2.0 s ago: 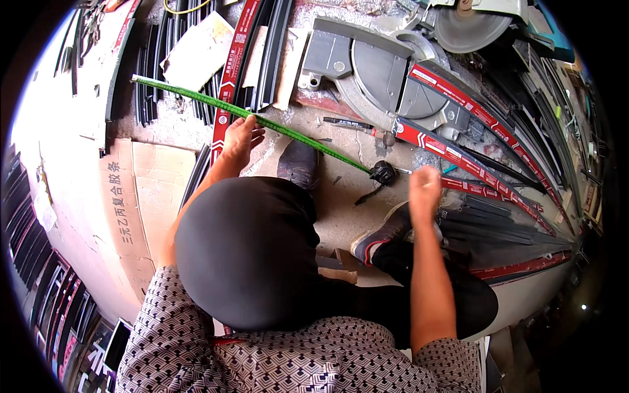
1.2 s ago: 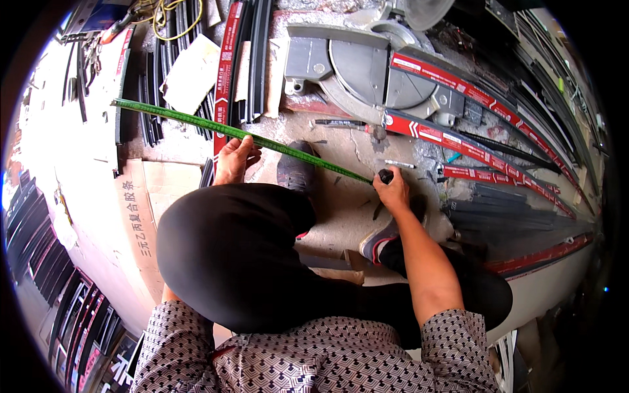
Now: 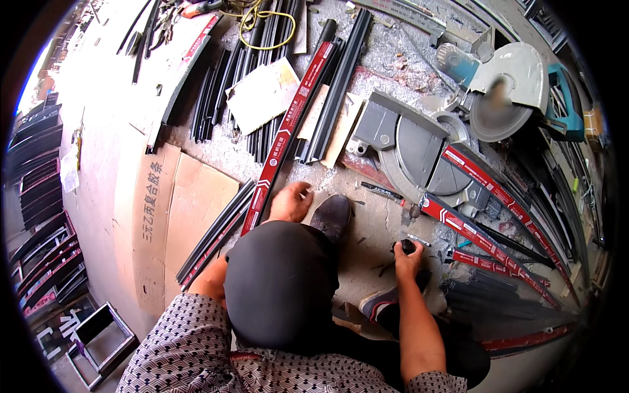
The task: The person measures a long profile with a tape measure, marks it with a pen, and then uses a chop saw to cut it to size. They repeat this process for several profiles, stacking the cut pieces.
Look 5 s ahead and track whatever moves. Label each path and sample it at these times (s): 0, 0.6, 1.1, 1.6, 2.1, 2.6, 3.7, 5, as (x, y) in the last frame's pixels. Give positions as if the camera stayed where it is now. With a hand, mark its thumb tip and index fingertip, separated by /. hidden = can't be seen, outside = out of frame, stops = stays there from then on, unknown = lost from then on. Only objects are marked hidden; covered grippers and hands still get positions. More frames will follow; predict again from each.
long dark grey profile: hidden (286, 146) (281, 171) (287, 180) (290, 181) (297, 177) (300, 160) (303, 200)
long black profile with red label: (263, 187) (270, 171) (266, 177) (262, 178) (256, 188) (252, 223) stops
left hand: (314, 196)/(308, 189) (277, 180)/(269, 176) (284, 187)/(282, 182) (291, 193)/(274, 174) (298, 186)/(281, 186) (303, 185)/(293, 187) (270, 196)/(283, 205) (297, 210)/(295, 222)
right hand: (397, 242)/(414, 240) (395, 255)/(406, 250) (388, 259)/(395, 255) (386, 260)/(390, 256) (385, 262)/(389, 258) (361, 274)/(366, 268) (327, 323)/(323, 305) (360, 294)/(366, 294)

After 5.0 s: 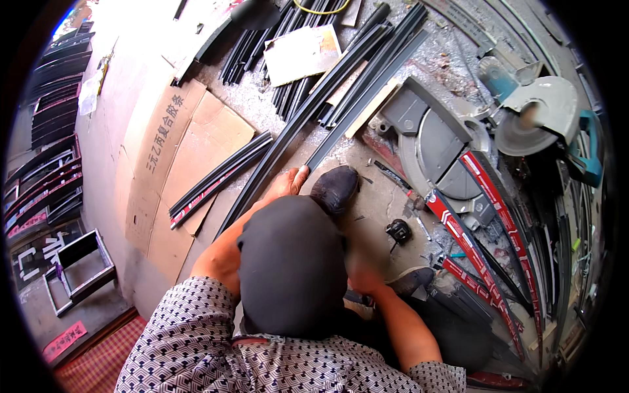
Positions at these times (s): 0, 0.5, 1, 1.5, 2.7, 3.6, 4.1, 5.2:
long dark grey profile: (313, 163) (276, 171) (288, 152) (249, 192) (374, 233) (388, 215) (394, 215) (397, 218)
left hand: (305, 171)/(300, 183) (280, 204)/(265, 201) (262, 218)/(270, 197) (236, 250)/(237, 252) (343, 293)/(330, 269) (383, 238)/(370, 241) (386, 242)/(374, 244) (391, 239)/(376, 248)
right hand: (344, 275)/(349, 277) (381, 229)/(383, 228) (372, 242)/(375, 237) (398, 198)/(397, 187) (415, 190)/(412, 168) (401, 204)/(395, 185) (404, 207)/(395, 193) (562, 231)/(547, 224)

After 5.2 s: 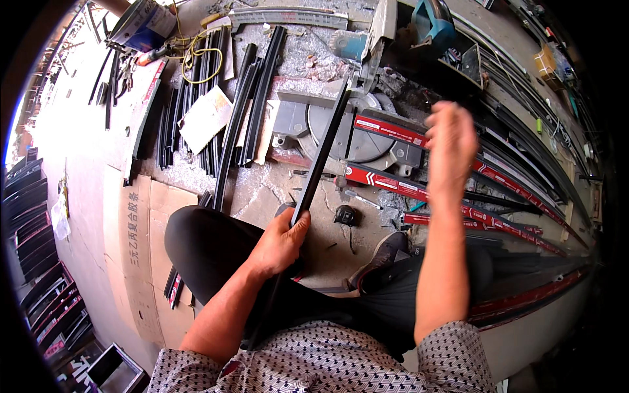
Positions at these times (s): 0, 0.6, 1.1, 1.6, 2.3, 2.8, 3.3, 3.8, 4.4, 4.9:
long dark grey profile: (307, 196) (316, 198) (321, 205) (316, 207) (312, 213) (326, 216) stops
left hand: (309, 214)/(305, 229) (318, 215)/(312, 233) (324, 219)/(325, 233) (321, 217)/(319, 237) (319, 218)/(320, 239) (334, 220)/(335, 240) stops
right hand: (449, 103)/(436, 112) outside/(424, 1) outside/(425, 5) outside/(424, 1) outside outside/(424, 1) outside/(424, 2) outside/(423, 2) stops

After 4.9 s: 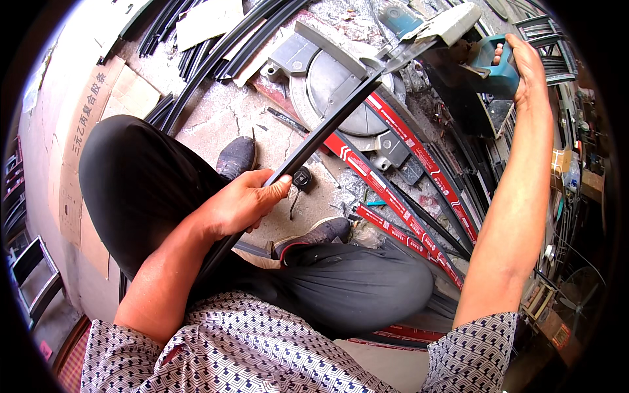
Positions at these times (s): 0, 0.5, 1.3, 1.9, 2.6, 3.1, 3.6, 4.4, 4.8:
chop saw with teal handle: (448, 35) (447, 36) (447, 37) (444, 37) (442, 39) (440, 41) (435, 43) (431, 50) (429, 54)
right hand: (504, 31)/(501, 35) (504, 31)/(502, 36) (501, 34)/(500, 39) (497, 37)/(502, 40) (496, 43)/(507, 45) (495, 47)/(506, 46) (491, 49)/(507, 49) (499, 51)/(507, 46) (497, 51)/(505, 49)

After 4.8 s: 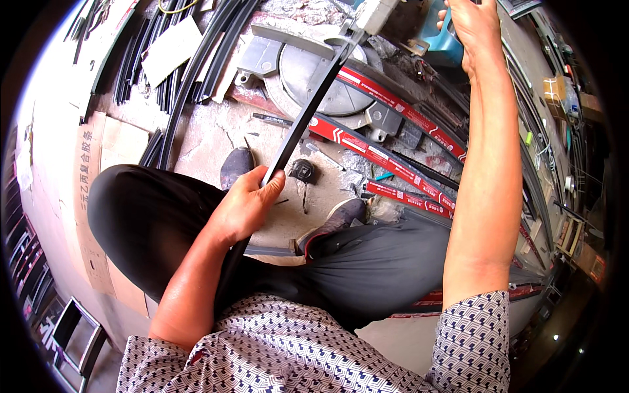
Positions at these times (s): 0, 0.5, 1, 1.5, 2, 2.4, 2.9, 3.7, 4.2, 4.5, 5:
long dark grey profile: (279, 163) (279, 162) (278, 162) (271, 155) (227, 148) (211, 157) (202, 176) (56, 154) (111, 119) (124, 122) (132, 125)
chop saw with teal handle: (385, 16) (388, 18) (388, 16) (387, 15) (391, 4) (390, 1) (388, 4) (398, 12) (400, 11) (406, 13) (409, 13)
left hand: (285, 174)/(277, 196) (283, 173)/(276, 190) (285, 171)/(276, 184) (279, 163)/(274, 178) (221, 159)/(243, 183) (191, 174)/(233, 196) (185, 192)/(229, 215) (51, 154)/(78, 152) (115, 111)/(125, 118) (129, 109)/(135, 122) (138, 114)/(142, 121)
right hand: outside outside (446, 4)/outside (443, 8)/(466, 3) outside outside outside (460, 3)/(475, 2) (462, 1)/outside (469, 2)/(481, 1) (472, 1)/(483, 1)

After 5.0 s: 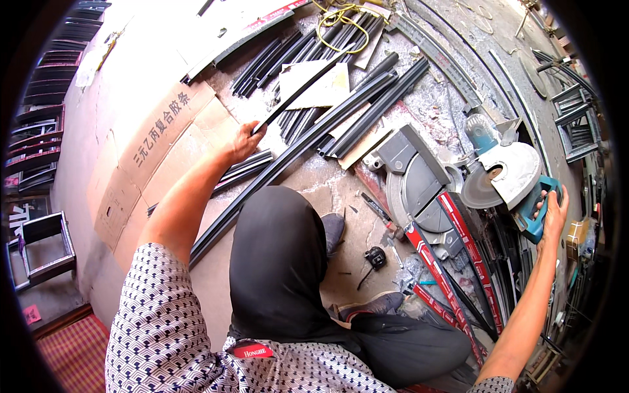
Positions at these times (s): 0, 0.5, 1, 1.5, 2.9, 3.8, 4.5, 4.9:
long dark grey profile: (253, 132) (249, 138) (249, 134) (247, 137) (229, 172) stops
long black profile with red label: (269, 173) (269, 173) (269, 173) (269, 173) (277, 171) (276, 183) (294, 187) (295, 189)
left hand: (267, 128)/(263, 135) (263, 139)/(259, 136) (259, 131)/(256, 130) (254, 136)/(252, 132) (272, 184)/(263, 177) (275, 193)/(270, 188) (271, 204)/(265, 199) (265, 210)/(259, 205)

